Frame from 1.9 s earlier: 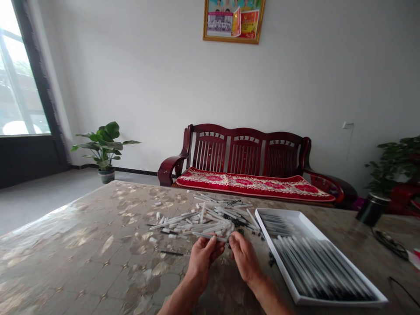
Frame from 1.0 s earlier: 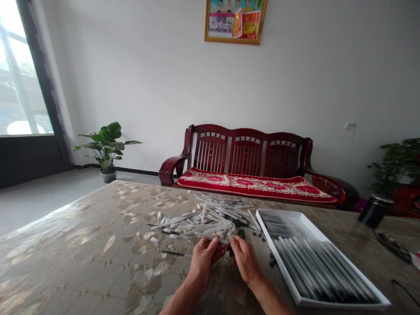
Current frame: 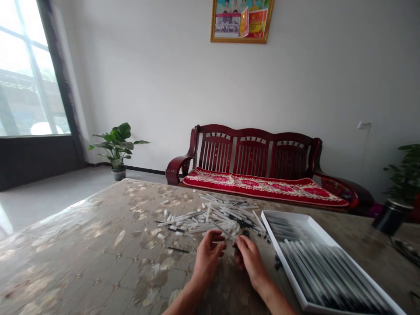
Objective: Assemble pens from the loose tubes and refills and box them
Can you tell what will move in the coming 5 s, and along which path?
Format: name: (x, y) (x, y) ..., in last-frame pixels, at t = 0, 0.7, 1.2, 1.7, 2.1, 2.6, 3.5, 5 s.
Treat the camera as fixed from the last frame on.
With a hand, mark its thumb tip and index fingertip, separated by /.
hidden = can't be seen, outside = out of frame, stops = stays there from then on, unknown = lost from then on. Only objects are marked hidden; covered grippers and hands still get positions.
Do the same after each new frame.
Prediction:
translucent pen barrel: (226, 234) (227, 235) (224, 234) (223, 236) (224, 236) (224, 235) (222, 239) (291, 248)
clear pen cap: hidden hidden (199, 233) (204, 233) (206, 234) (208, 235) (208, 234) hidden
left hand: (226, 241)/(221, 236) (180, 237)/(182, 234) (205, 231)/(202, 232) (210, 234)/(205, 232) (211, 238)/(206, 232) (211, 239)/(206, 233) (211, 238)/(207, 231) (194, 222)/(192, 222)
right hand: (236, 236)/(234, 247) (237, 239)/(237, 240) (239, 236)/(237, 235) (240, 236)/(238, 235) (239, 237)/(238, 235) (240, 237)/(239, 235) (233, 244)/(233, 246) (293, 250)/(288, 253)

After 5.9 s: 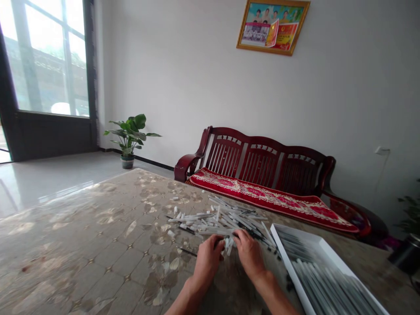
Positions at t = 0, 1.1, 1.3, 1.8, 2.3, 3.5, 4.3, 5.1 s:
translucent pen barrel: (226, 241) (223, 240) (224, 240) (222, 239) (223, 239) (236, 245) (220, 239) (225, 244)
black ink refill: hidden hidden hidden (263, 239) (257, 238) (247, 251) hidden hidden
left hand: (224, 242)/(226, 244) (226, 242)/(228, 238) (224, 242)/(227, 238) (220, 243)/(225, 237) (222, 242)/(225, 237) (231, 239)/(227, 240) (227, 241)/(225, 240) (232, 246)/(231, 244)
right hand: (237, 238)/(231, 236) (273, 244)/(265, 241) (268, 247)/(265, 243) (275, 248)/(269, 249) (272, 252)/(264, 250) (250, 255)/(247, 250) (256, 262)/(249, 260) (247, 257)/(243, 245)

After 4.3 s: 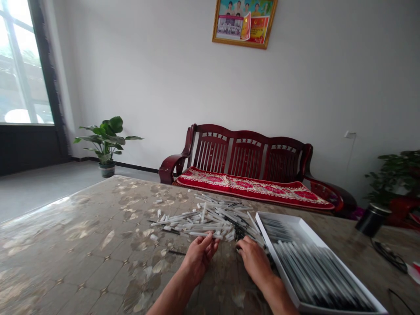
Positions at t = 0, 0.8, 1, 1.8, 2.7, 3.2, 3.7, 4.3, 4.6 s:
translucent pen barrel: (205, 234) (210, 239) (211, 238) (212, 238) (212, 239) (213, 239) (212, 239) (218, 247) (224, 272)
small black end plug: (238, 246) (229, 244) (229, 245) (231, 244) (231, 245) hidden hidden hidden hidden
left hand: (212, 235)/(210, 235) (217, 240)/(216, 238) (219, 239)/(216, 238) (223, 239)/(219, 239) (223, 238)/(219, 240) (224, 239)/(220, 241) (223, 239)/(220, 241) (226, 243)/(226, 250) (231, 252)/(230, 267)
right hand: (242, 251)/(235, 250) (232, 247)/(228, 237) (232, 248)/(227, 238) (232, 241)/(231, 254) (232, 240)/(229, 250) (230, 240)/(230, 253) (232, 239)/(229, 253) (236, 236)/(237, 254) (237, 235)/(233, 249)

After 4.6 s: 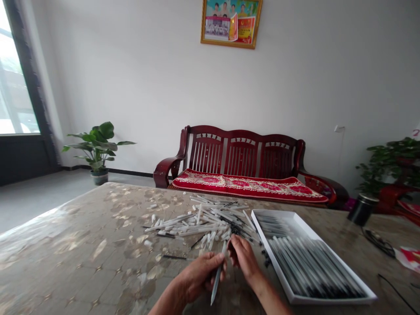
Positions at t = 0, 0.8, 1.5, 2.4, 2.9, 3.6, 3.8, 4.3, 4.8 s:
translucent pen barrel: (219, 273) (206, 236) (206, 237) (218, 245) (270, 246) hidden hidden hidden hidden
left hand: (226, 251)/(225, 267) (201, 232)/(199, 232) (207, 232)/(204, 234) (217, 241)/(216, 239) (223, 247)/(219, 239) (215, 242)/(212, 239) (213, 240)/(211, 237) (218, 260)/(224, 259) (203, 259)/(208, 258)
right hand: (231, 234)/(229, 249) (228, 240)/(225, 240) (224, 239)/(220, 240) unknown

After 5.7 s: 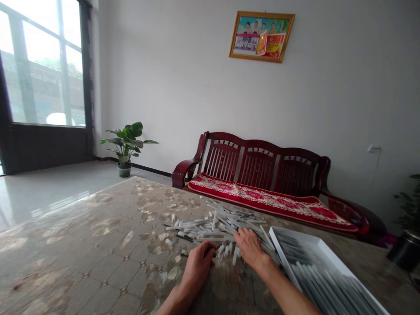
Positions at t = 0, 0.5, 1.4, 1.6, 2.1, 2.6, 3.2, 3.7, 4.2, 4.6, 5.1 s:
translucent pen barrel: hidden (210, 252) (180, 229) (179, 230) (188, 233) (189, 235) (191, 234) (197, 235) (203, 242) (209, 246) (210, 248)
black ink refill: (184, 255) (184, 255) (197, 257) (213, 242) (215, 244) (216, 245) (218, 245) hidden hidden hidden hidden
small black end plug: hidden hidden hidden hidden hidden hidden hidden hidden hidden (252, 255) (235, 250)
left hand: (213, 250)/(217, 252) (215, 237)/(219, 250) (186, 224)/(184, 224) (184, 226)/(183, 227) (191, 230)/(191, 231) (192, 232)/(191, 232) (195, 231)/(194, 233) (203, 234)/(201, 236) (208, 240)/(206, 241) (216, 246)/(214, 246) (217, 248)/(214, 248)
right hand: (243, 240)/(236, 239) (218, 245)/(212, 246) (215, 256)/(207, 256) (227, 253)/(221, 252) (228, 250)/(224, 251) (230, 251)/(225, 252) (232, 250)/(227, 251) (242, 236)/(236, 235) (259, 260)/(253, 256) (253, 259)/(249, 259) (233, 249)/(233, 251)

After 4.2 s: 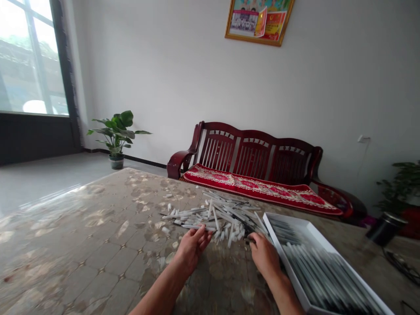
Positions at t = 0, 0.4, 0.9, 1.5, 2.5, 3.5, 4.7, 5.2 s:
translucent pen barrel: (199, 228) (205, 232) (206, 234) (207, 234) (212, 235) (213, 237) (217, 237) (222, 233)
small black end plug: hidden (246, 239) (231, 235) (227, 237) (229, 244) hidden hidden hidden
left hand: (205, 227)/(203, 227) (213, 232)/(210, 232) (213, 234)/(210, 234) (214, 235)/(212, 234) (221, 236)/(215, 236) (222, 236)/(216, 237) (222, 237)/(216, 238) (225, 245)/(222, 245)
right hand: (253, 243)/(247, 239) (247, 242)/(243, 242) (229, 234)/(228, 236) (227, 237)/(226, 237) (231, 235)/(227, 246) (230, 236)/(227, 249) (229, 234)/(223, 252) (241, 243)/(234, 235)

